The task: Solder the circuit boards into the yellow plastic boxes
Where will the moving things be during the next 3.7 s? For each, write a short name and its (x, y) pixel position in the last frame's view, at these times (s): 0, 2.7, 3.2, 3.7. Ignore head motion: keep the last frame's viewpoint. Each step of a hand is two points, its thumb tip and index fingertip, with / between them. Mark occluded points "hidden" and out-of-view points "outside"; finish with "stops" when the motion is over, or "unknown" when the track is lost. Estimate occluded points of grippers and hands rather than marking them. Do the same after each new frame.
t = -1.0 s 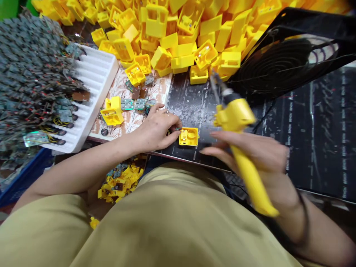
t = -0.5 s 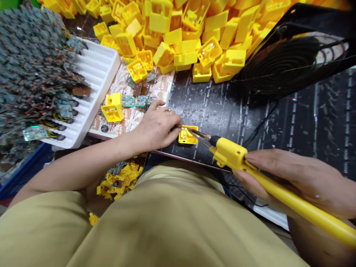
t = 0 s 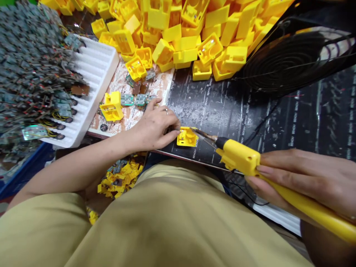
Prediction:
yellow soldering gun: (240, 158) hidden (233, 163) (227, 162)
yellow plastic box: (187, 137) (192, 132) stops
left hand: (177, 131)/(175, 132) (176, 134)/(175, 135) (182, 128)/(180, 129) (184, 127)/(178, 128)

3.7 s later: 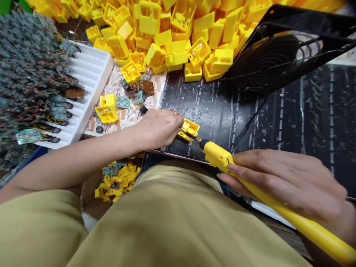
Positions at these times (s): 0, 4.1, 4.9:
yellow soldering gun: (219, 157) (281, 132) hidden
left hand: (178, 126)/(173, 128) (139, 111)/(149, 93) (184, 100)/(193, 97)
right hand: (230, 174)/(236, 173) (280, 141)/(316, 125) unknown

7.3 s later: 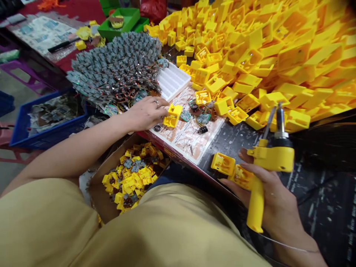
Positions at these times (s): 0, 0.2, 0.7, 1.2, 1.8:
yellow soldering gun: (271, 159) (250, 144) (252, 144) (233, 135) (242, 143)
yellow plastic box: (243, 177) (233, 172) (245, 174) (259, 177) hidden
yellow plastic box: (171, 119) (171, 118) (193, 153) (202, 150) (212, 157)
left hand: (162, 120)/(166, 116) (163, 117)/(164, 117) (187, 139)/(187, 140) (198, 146)/(200, 149) (198, 150)/(198, 153)
right hand: (224, 178)/(242, 160) (210, 169)/(219, 152) (214, 173)/(226, 155) (204, 162)/(212, 145) (213, 169)/(219, 154)

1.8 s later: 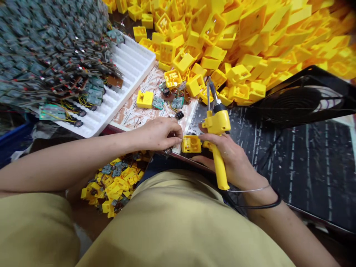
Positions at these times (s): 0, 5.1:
left hand: (177, 140)/(178, 143) (183, 145)/(180, 146)

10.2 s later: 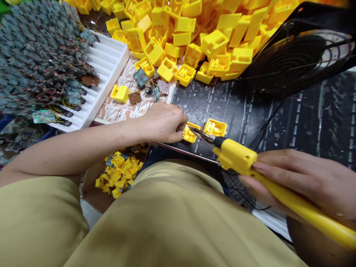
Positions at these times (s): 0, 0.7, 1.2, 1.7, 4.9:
yellow soldering gun: (236, 157) (231, 153) (227, 150) hidden (225, 153)
left hand: (178, 131)/(175, 131) (177, 123)/(180, 124) (178, 124)/(179, 124) (178, 124)/(179, 127) (180, 122)/(180, 123)

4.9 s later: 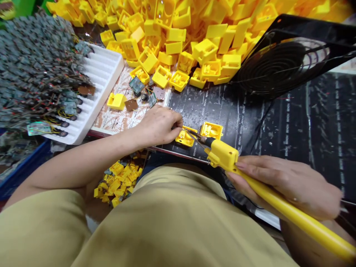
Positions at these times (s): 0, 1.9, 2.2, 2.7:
yellow soldering gun: (224, 156) (260, 120) (246, 114) (225, 117)
yellow plastic box: (186, 136) (118, 167) hidden hidden
yellow plastic box: (211, 131) (211, 131) (212, 135) (197, 138)
small green circuit board with wires: (137, 86) (137, 86) (137, 86) (160, 136)
left hand: (178, 127)/(177, 128) (138, 161)/(146, 149) (140, 110)/(141, 111) (163, 129)/(168, 127)
right hand: (229, 173)/(234, 173) (219, 144)/(226, 130) (207, 144)/(212, 127) (199, 148)/(202, 133)

